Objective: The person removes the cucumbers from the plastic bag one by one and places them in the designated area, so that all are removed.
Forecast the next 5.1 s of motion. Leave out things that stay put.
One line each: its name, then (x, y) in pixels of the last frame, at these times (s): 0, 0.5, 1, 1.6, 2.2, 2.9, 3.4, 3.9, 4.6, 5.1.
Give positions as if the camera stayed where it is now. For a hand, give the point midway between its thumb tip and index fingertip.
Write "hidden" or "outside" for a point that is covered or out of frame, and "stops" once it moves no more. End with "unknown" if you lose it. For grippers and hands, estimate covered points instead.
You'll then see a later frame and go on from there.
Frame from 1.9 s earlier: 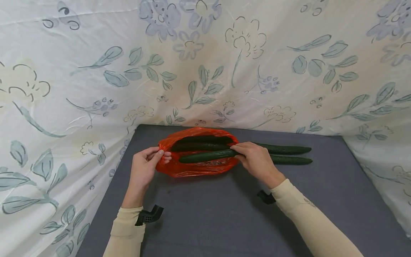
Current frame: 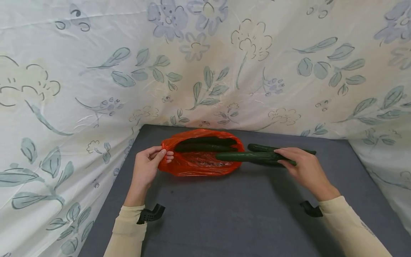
green cucumber: (255, 156) (263, 161) (272, 163) (279, 167) (282, 170) (285, 174) (283, 173) (290, 171) stops
right hand: (279, 158) (289, 163) (299, 168) (304, 171) (309, 175) (308, 178) (307, 178) (301, 172) (288, 163) (273, 156)

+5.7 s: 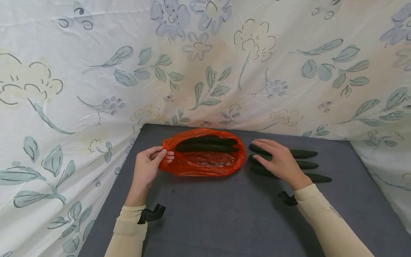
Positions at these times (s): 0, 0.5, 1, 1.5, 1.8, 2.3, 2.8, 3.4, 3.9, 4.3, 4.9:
right hand: (255, 151) (243, 149) (229, 148) (220, 148) (219, 147) (219, 150) stops

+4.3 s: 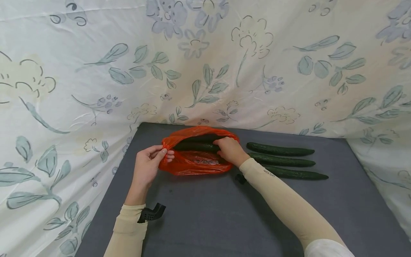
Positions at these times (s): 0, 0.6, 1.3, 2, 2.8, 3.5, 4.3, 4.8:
green cucumber: (202, 147) (201, 147) (200, 146) (200, 147) (207, 150) (215, 151) (228, 154) (240, 157)
right hand: (216, 149) (215, 148) (212, 147) (210, 148) (222, 150) (233, 152) (248, 156) (262, 159)

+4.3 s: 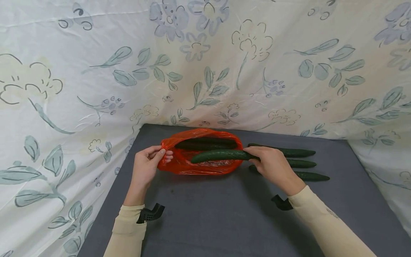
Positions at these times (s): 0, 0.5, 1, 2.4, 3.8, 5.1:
green cucumber: (229, 154) (242, 156) (255, 159) (286, 174) (283, 182) (282, 187)
right hand: (249, 156) (262, 159) (276, 163) (309, 179) (305, 187) (307, 186)

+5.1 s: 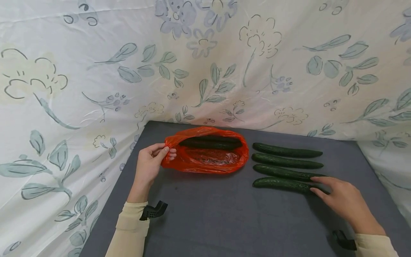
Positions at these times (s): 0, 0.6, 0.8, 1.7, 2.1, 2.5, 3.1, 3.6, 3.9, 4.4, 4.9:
right hand: (314, 187) (294, 174) (289, 170) (260, 155) (246, 151) (236, 149) (227, 147) (222, 148) stops

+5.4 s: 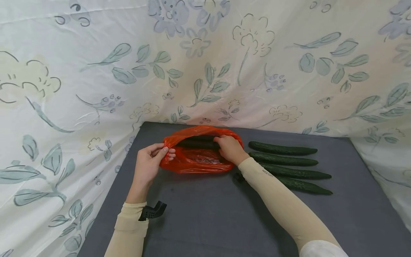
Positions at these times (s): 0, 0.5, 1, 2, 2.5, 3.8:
green cucumber: (204, 143) (205, 144) (204, 142) (205, 143) (211, 146) (229, 153)
right hand: (217, 146) (218, 146) (216, 144) (219, 145) (228, 147) (253, 154)

